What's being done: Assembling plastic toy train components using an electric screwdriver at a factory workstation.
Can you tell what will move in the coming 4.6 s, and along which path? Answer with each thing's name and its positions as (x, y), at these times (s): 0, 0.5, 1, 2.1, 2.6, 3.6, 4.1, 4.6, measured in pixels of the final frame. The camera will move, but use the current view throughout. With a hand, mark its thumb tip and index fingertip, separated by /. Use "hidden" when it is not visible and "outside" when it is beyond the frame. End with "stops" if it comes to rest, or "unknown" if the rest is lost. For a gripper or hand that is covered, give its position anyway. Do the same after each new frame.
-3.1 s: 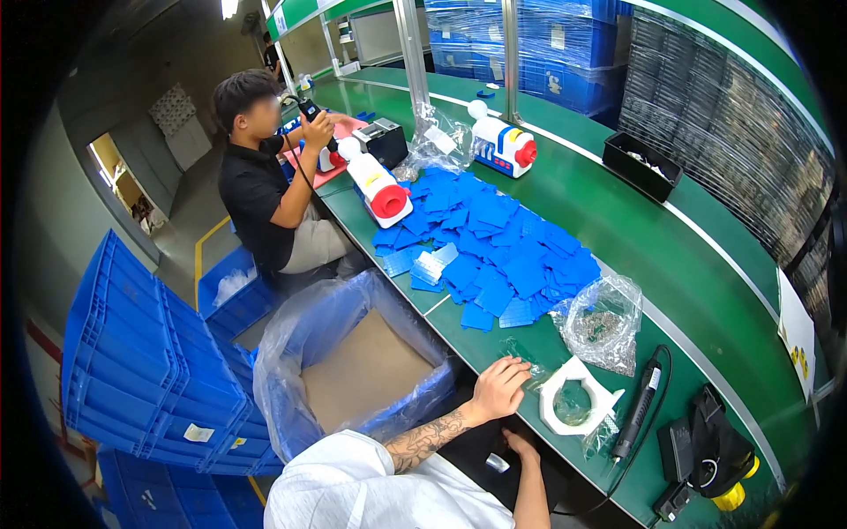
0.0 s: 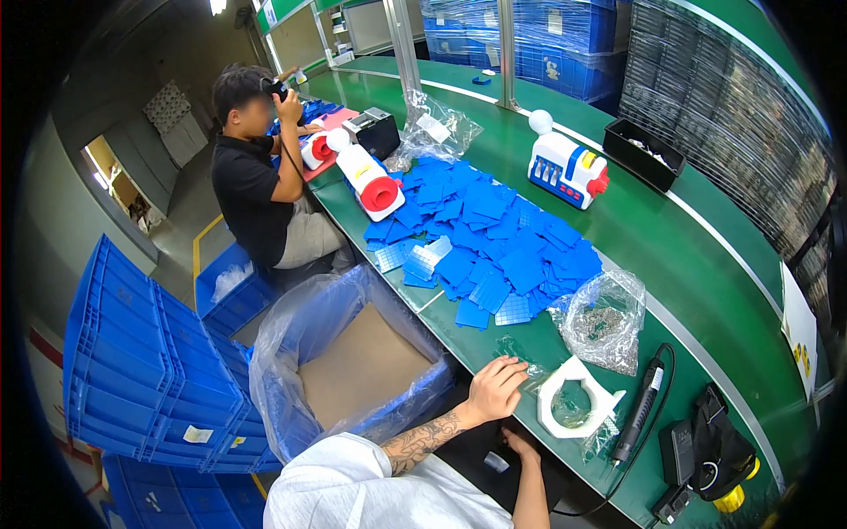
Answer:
white and blue toy train: (565, 168) (565, 168) (565, 168) (565, 168) (565, 168) (663, 229) (641, 376) (599, 398)
left hand: (514, 385)/(524, 376) (514, 384)/(525, 375) (514, 385)/(524, 375) (521, 389)/(527, 377) (510, 394)/(517, 385) (515, 388)/(521, 381) (552, 341)/(571, 339) (578, 372)/(586, 325)
right hand: (502, 429)/(505, 429) (503, 428)/(506, 425) (503, 429)/(506, 428) (490, 450)/(491, 434) (624, 279)/(631, 255) (658, 268)/(679, 237) (635, 407)/(660, 411) (626, 401)/(623, 385)

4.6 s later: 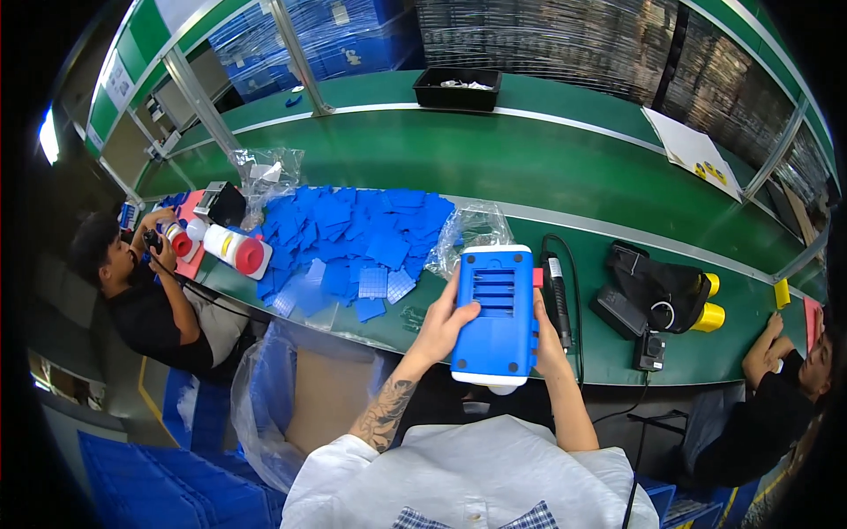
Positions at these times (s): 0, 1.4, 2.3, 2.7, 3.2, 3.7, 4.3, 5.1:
white and blue toy train: (494, 315) (506, 324) (508, 329) (509, 328) (500, 329) stops
blue plastic battery cover: hidden (453, 255) (508, 311) (509, 309) (502, 303) stops
black electric screwdriver: (557, 299) (557, 299) (557, 299) (557, 299) (555, 298) (596, 296) (666, 321) (630, 326)
small metal screw: hidden hidden hidden hidden hidden hidden (466, 240) (493, 309)
left hand: (474, 302)/(462, 262) (436, 271)/(429, 238) (493, 315)/(497, 274) (496, 306)/(486, 263) (474, 263)/(479, 253) (477, 266)/(469, 262) (468, 243)/(465, 247) (487, 312)/(477, 295)
right hand: (536, 300)/(531, 288) (524, 306)/(540, 266) (537, 295)/(544, 266) (530, 289)/(531, 268) (548, 271)/(561, 255) (589, 283)/(600, 275) (705, 318)/(712, 276) (691, 357)/(677, 275)

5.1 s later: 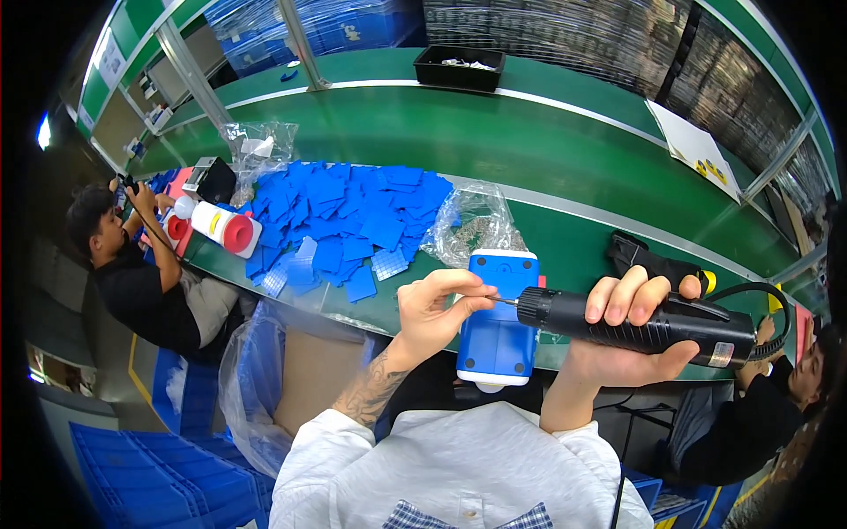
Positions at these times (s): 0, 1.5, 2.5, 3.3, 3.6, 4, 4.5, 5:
white and blue toy train: (499, 321) (505, 327) (505, 328) (457, 319) (456, 305) (512, 286) (518, 254) (557, 143)
black electric screwdriver: (635, 323) (547, 181) (539, 194) (558, 287) stops
left hand: (486, 300)/(476, 282) (511, 296)/(502, 256) (512, 298)/(503, 260) (440, 302)/(418, 265) (440, 297)/(400, 247) (505, 326)/(543, 308) (493, 303)/(518, 290) (411, 316)/(409, 295)
right hand: (697, 359)/(688, 275) (491, 186)/(530, 175) (482, 199)/(524, 192) (548, 277)/(567, 263) (558, 273)/(565, 250) (606, 272)/(576, 264) (602, 273)/(572, 248) (562, 151)/(589, 144)

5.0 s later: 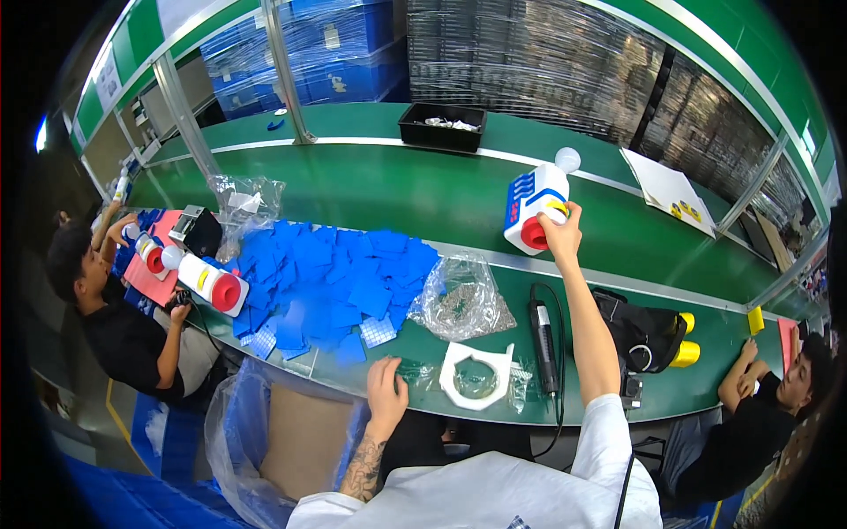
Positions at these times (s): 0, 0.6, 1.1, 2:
white and blue toy train: (537, 206) (551, 215) (561, 218) (591, 222)
right hand: (542, 213)/(568, 204) (542, 206)/(573, 183) (558, 215)/(575, 202) (614, 186)/(637, 174)

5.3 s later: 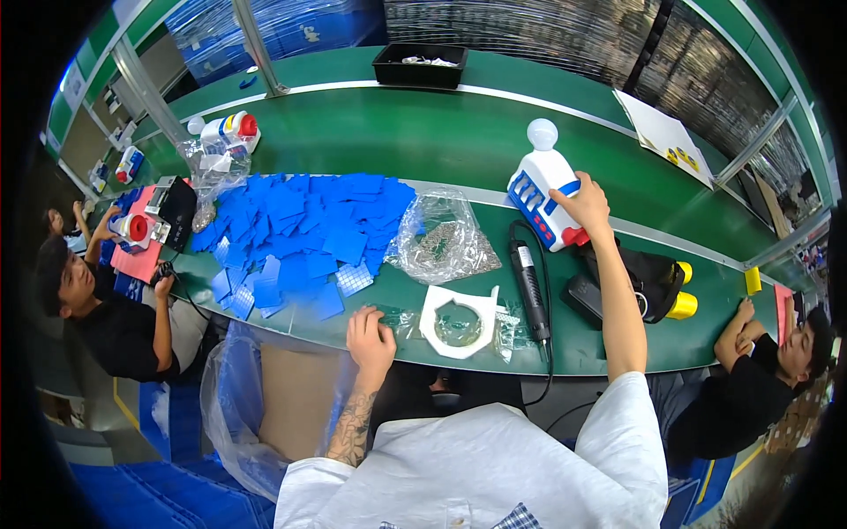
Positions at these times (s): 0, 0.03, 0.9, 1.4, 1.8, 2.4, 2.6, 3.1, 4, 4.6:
left hand: (378, 325)/(379, 316) (378, 325)/(379, 316) (388, 328)/(384, 318) (380, 326)/(378, 316) (377, 327)/(380, 318) (379, 326)/(381, 317) (380, 327)/(380, 317) (392, 322)/(389, 314) stops
right hand: (550, 195)/(576, 171) (550, 194)/(577, 172) (556, 202)/(575, 162) (583, 156)/(597, 133) (556, 198)/(576, 165) (579, 174)/(598, 149) (554, 198)/(573, 163) (611, 157)/(622, 135) (610, 158)/(618, 135) (568, 202)/(583, 165)

